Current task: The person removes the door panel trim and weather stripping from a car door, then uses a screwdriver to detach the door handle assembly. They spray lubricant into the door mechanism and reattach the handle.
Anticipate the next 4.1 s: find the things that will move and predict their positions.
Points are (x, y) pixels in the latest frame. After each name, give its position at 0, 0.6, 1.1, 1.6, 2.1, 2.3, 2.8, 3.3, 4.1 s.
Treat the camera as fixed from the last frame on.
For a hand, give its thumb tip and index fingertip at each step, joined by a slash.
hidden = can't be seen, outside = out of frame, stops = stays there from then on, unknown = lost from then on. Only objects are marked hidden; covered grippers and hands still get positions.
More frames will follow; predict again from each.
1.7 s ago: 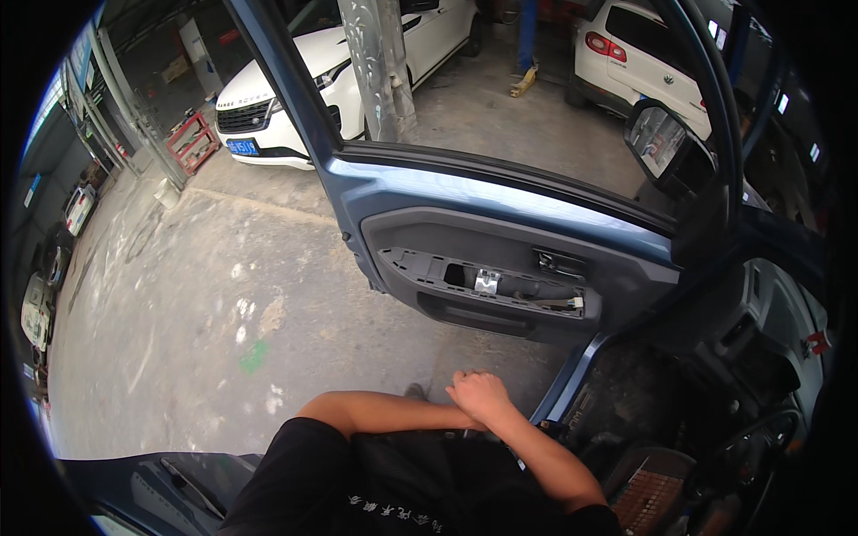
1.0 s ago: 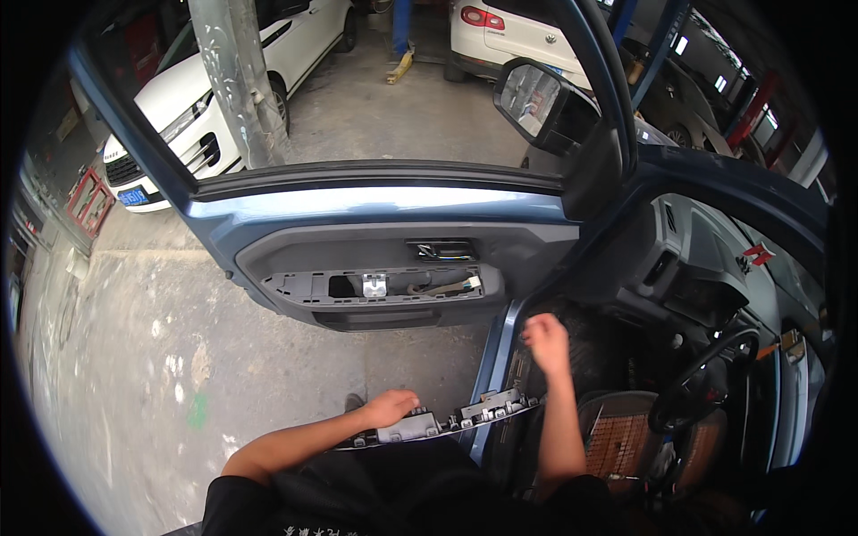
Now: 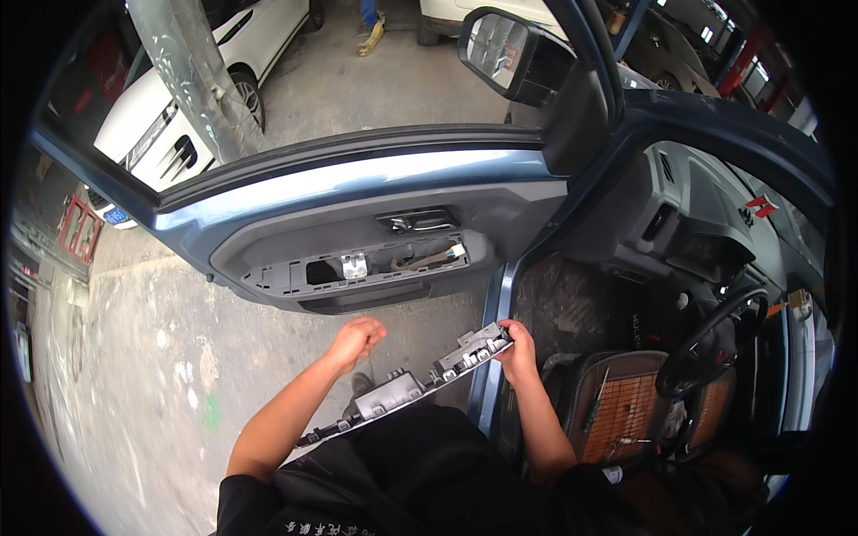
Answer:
gray window switch trim panel: (406, 389) (447, 349) (398, 322) (393, 319) (390, 312) (390, 311) (390, 313) (403, 293) (380, 313)
white wiring connector: (456, 251) (451, 259) (437, 274) (437, 279) (433, 275) hidden hidden hidden hidden
left hand: (376, 328)/(382, 332) (446, 272)/(437, 264) (430, 287)/(426, 280) (435, 289)/(431, 282) (434, 285)/(431, 283) (434, 285)/(432, 284) (412, 273)/(416, 269) (256, 309)/(261, 312) (300, 340)/(299, 343)
right hand: (512, 324)/(500, 322) (567, 296)/(547, 300) (502, 251)/(492, 267) (508, 274)/(497, 285) (501, 272)/(490, 283) (498, 270)/(486, 283) (489, 251)/(476, 273) (510, 237)/(495, 262) (511, 273)/(506, 279)

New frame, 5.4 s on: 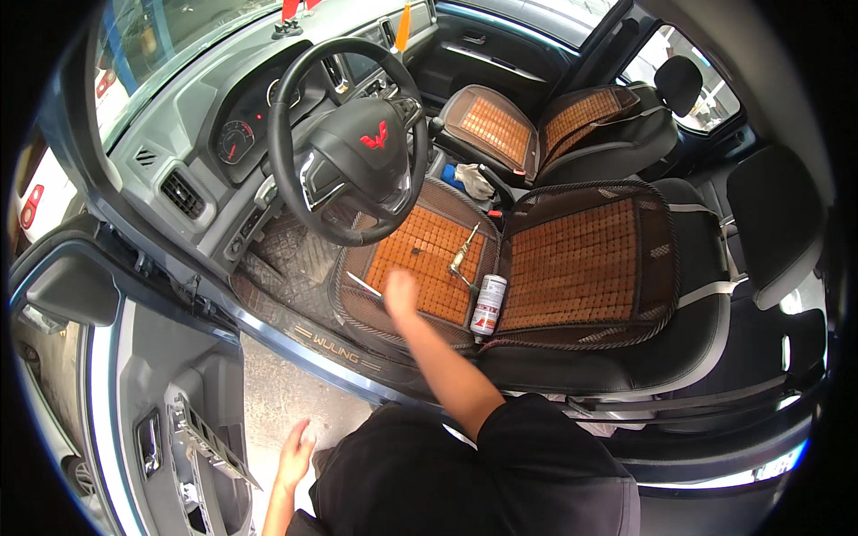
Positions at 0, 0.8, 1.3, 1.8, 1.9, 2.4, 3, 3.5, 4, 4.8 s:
gray window switch trim panel: (212, 445) (212, 445) (212, 445) (212, 445) (212, 445) (212, 445) (227, 465) (203, 530) (193, 521) (191, 526)
red and white spray can with straw: (488, 306) (497, 270) (363, 320) (277, 381) (286, 395) (311, 399) (269, 459) (217, 444) (227, 437) (229, 438)
left hand: (313, 439)/(305, 422) (335, 498)/(337, 497) (317, 389)/(310, 378) (291, 413)/(271, 386) (300, 416)/(277, 384) (253, 478)/(276, 455) (254, 489)/(251, 471) (225, 535)/(232, 521) outside/(226, 518) outside/(225, 521)
right hand: (390, 273)/(386, 281) (490, 259)/(504, 262) (371, 303)/(358, 305) (296, 390)/(280, 354) (299, 410)/(266, 376) (312, 373)/(300, 344) (268, 421)/(251, 364) (221, 420)/(182, 393) (234, 423)/(199, 400) (235, 424)/(201, 402)

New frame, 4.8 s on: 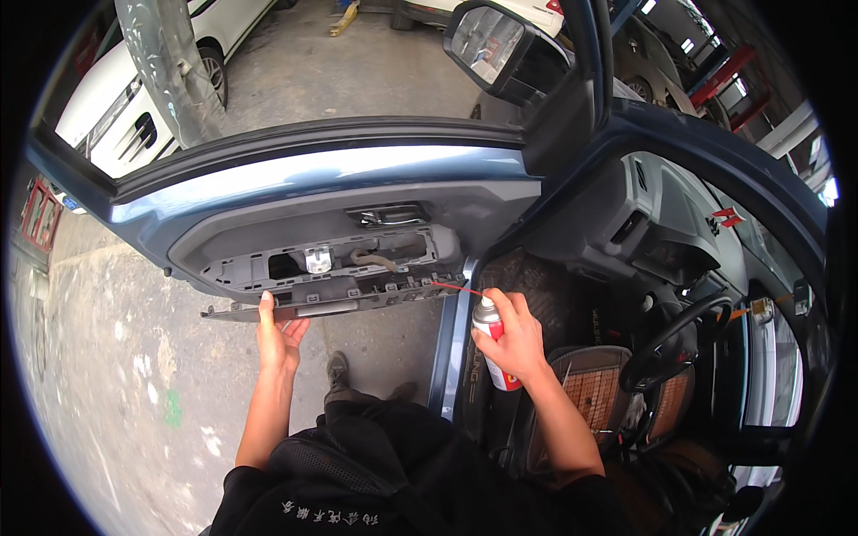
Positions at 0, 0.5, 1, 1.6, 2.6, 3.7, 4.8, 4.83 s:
gray window switch trim panel: (335, 301) (355, 298) (340, 302) (331, 303) (306, 310) (281, 310) (304, 305) (303, 305)
red and white spray can with straw: (496, 346) (516, 344) (479, 350) (461, 349) (398, 350) (359, 349) (275, 336) (274, 336)
left hand: (265, 293)/(283, 297) (263, 292)/(280, 296) (265, 294)/(283, 297) (265, 295)/(284, 297) (260, 301)/(290, 303) (256, 304)/(293, 302) (289, 308)/(299, 298) (289, 308)/(298, 298)
right hand: (480, 333)/(491, 294) (501, 328)/(516, 290) (460, 340)/(468, 298) (442, 341)/(447, 298) (378, 351)/(374, 305) (342, 347)/(328, 300) (269, 342)/(243, 301) (267, 343)/(242, 302)

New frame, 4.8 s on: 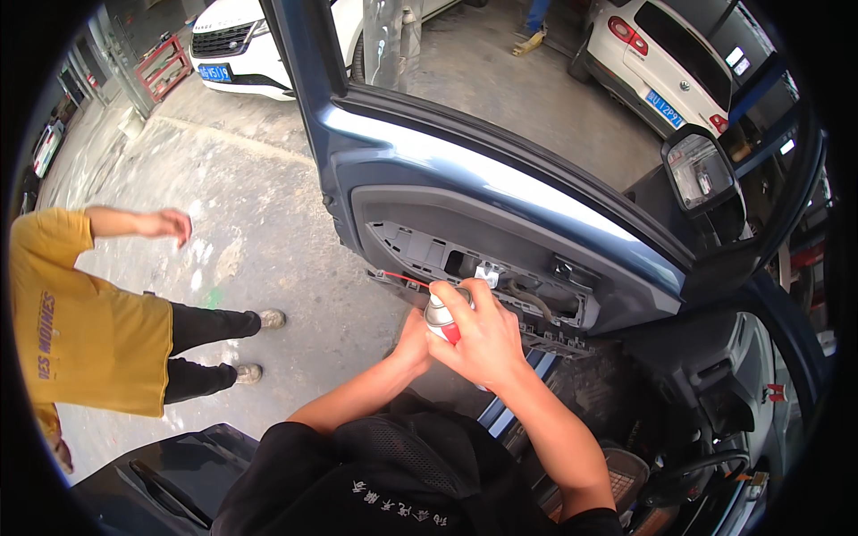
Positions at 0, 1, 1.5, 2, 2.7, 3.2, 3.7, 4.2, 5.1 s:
gray window switch trim panel: (499, 322) (477, 319) (488, 323) (483, 318) (484, 319) (486, 309) (498, 315) (525, 284) (513, 260)
red and white spray can with straw: (456, 335) (518, 367) (575, 435) (597, 423) (602, 424) (562, 376) (561, 367) (567, 410) (553, 401)
left hand: (449, 306)/(458, 300) (431, 296)/(440, 300) (444, 311)/(447, 309) (442, 296)/(446, 303) (442, 294)/(445, 303) (437, 277)/(447, 301) (451, 323)/(480, 276) (470, 298)/(500, 247) (460, 276)/(486, 233)
right hand: (439, 336)/(441, 288) (501, 365)/(528, 324) (592, 423)/(618, 409) (603, 406)/(629, 390) (603, 406)/(628, 383) (600, 367)/(604, 350) (601, 361)/(608, 347) (587, 398)/(610, 389) (569, 381)/(592, 372)

